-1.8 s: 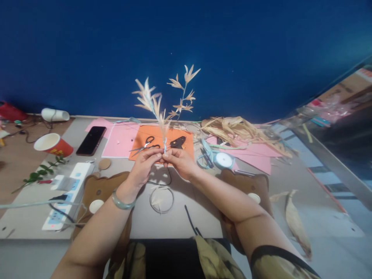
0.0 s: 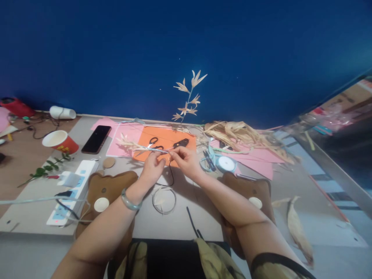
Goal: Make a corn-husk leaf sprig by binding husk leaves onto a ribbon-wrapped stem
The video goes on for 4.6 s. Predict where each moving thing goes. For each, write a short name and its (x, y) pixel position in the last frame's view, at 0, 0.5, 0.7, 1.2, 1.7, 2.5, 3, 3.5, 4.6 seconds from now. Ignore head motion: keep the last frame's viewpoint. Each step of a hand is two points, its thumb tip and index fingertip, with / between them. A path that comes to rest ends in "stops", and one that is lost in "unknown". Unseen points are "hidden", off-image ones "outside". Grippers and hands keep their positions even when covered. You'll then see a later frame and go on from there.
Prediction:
corn-husk leaf sprig with ribbon-wrapped stem: (141, 148) (133, 122) (135, 123) (170, 120) (171, 119) (165, 119) (162, 119) (161, 118) (194, 136)
left hand: (164, 159)/(168, 152) (166, 152)/(169, 152) (169, 155)/(170, 158) (170, 163)/(171, 166) (173, 161)/(173, 161) unknown
right hand: (169, 151)/(170, 157) (167, 154)/(170, 157) (171, 150)/(174, 150) (168, 160)/(169, 157) (169, 156)/(172, 155) (267, 214)/(205, 159) unknown

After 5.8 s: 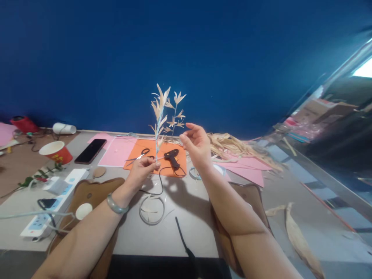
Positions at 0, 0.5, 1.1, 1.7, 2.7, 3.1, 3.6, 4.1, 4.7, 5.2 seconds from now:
corn-husk leaf sprig with ribbon-wrapped stem: (158, 126) (153, 120) (157, 127) (158, 126) (146, 123) (145, 123) (138, 122) (139, 122) (140, 121) (154, 124)
small corn-husk leaf cluster: (166, 139) (162, 138) (166, 145) (164, 149) (166, 155) (166, 157) (161, 149) (161, 151) (161, 151) (166, 151)
left hand: (160, 163)/(157, 166) (160, 161)/(159, 165) (166, 170)/(165, 168) (161, 161)/(160, 162) (156, 158)/(156, 161) (156, 158)/(155, 162) (153, 155)/(152, 157) (153, 155)/(153, 158) (153, 156)/(152, 158) (156, 159)/(156, 160)
right hand: (181, 135)/(186, 125) (164, 147)/(172, 152) (159, 154)/(164, 155) (157, 157)/(162, 158) (156, 158)/(160, 158) (155, 159)/(160, 159) (155, 159)/(160, 153) (166, 155)/(164, 152) (162, 156)/(163, 152) (162, 157)/(158, 155)

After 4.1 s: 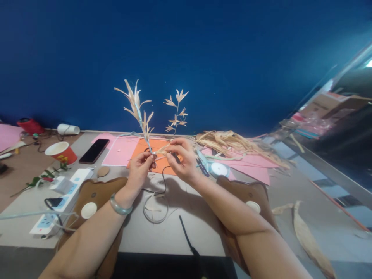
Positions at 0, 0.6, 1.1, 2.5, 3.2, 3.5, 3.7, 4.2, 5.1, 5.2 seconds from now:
corn-husk leaf sprig with ribbon-wrapped stem: (141, 121) (142, 120) (156, 123) (140, 128) (133, 136) (140, 136) (146, 137) (144, 140) (152, 135) (151, 135)
small corn-husk leaf cluster: (163, 150) (163, 150) (168, 150) (161, 147) (153, 153) (153, 153) (146, 152) (146, 157) (147, 161) (147, 161)
left hand: (155, 155)/(156, 157) (156, 155)/(155, 157) (159, 159)/(158, 159) (147, 149)/(148, 146) (147, 150)/(144, 151) (150, 151)/(148, 153) (156, 156)/(153, 157) (157, 159)/(153, 159) stops
right hand: (169, 154)/(166, 151) (164, 155)/(166, 151) (165, 156)/(161, 155) (155, 165)/(158, 166) (153, 166)/(155, 165) (156, 162)/(160, 158) (158, 162)/(158, 162) (159, 164)/(160, 166) (160, 159)/(162, 162) (160, 159)/(163, 162)

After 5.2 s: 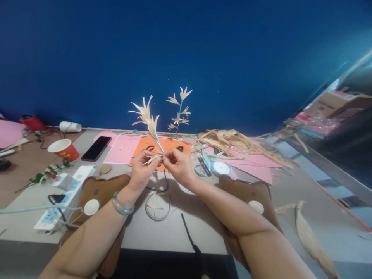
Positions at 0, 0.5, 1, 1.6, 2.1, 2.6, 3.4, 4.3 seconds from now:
corn-husk leaf sprig with ribbon-wrapped stem: (153, 133) (149, 135) (146, 139) (148, 140) (160, 144) (166, 141) (161, 139) (153, 144)
left hand: (162, 157)/(156, 157) (149, 148)/(153, 146) (155, 152)/(154, 152) (156, 153)/(153, 153) (163, 161)/(162, 161) (166, 164)/(165, 163) (166, 161)/(164, 161) (160, 158)/(160, 161)
right hand: (163, 157)/(166, 160) (164, 158)/(165, 161) (160, 162)/(161, 164) (172, 147)/(173, 147) (161, 157)/(164, 154) (164, 154)/(171, 156) (164, 153)/(166, 155) (159, 164)/(164, 159)

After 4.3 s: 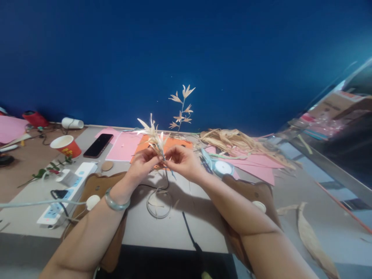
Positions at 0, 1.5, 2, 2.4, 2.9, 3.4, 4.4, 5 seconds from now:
corn-husk leaf sprig with ribbon-wrapped stem: (156, 142) (154, 140) (162, 140) (161, 141) (159, 140) (159, 140) (162, 140) (154, 150)
left hand: (163, 156)/(162, 159) (168, 158)/(163, 159) (170, 163)/(165, 160) (170, 163)/(165, 158) (169, 161)/(161, 157) (167, 157)/(162, 155) (169, 159)/(165, 160) (166, 163)/(164, 152)
right hand: (162, 162)/(167, 158) (162, 160)/(168, 155) (164, 157)/(170, 157) (165, 155)/(172, 156) (168, 153)/(172, 156) (167, 150)/(170, 152) (166, 157)/(166, 155) (164, 155)/(168, 156)

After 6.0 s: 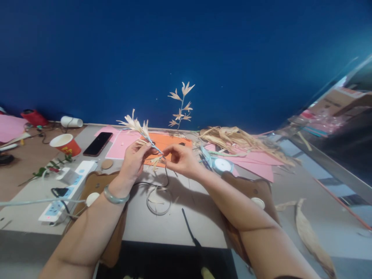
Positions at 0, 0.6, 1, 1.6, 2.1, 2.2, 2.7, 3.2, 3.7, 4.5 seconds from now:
corn-husk leaf sprig with ribbon-wrapped stem: (147, 137) (154, 135) (152, 133) (151, 131) (148, 135) (147, 135) (147, 138) (155, 134) (165, 134) (163, 132)
left hand: (153, 143)/(150, 145) (162, 153)/(158, 149) (162, 153)/(157, 151) (161, 151)/(157, 150) (155, 147)/(151, 146) (154, 145)/(151, 146) (155, 148)/(150, 148) (157, 150)/(148, 150) (159, 150)/(151, 151) (147, 142)/(145, 136)
right hand: (163, 159)/(164, 155) (165, 158)/(162, 158) (163, 160)/(162, 159) (160, 158)/(165, 158) (159, 157)/(164, 159) (159, 157)/(162, 158) (161, 155)/(163, 157) (161, 157)/(162, 162) (160, 158)/(162, 164) (163, 152)/(164, 154)

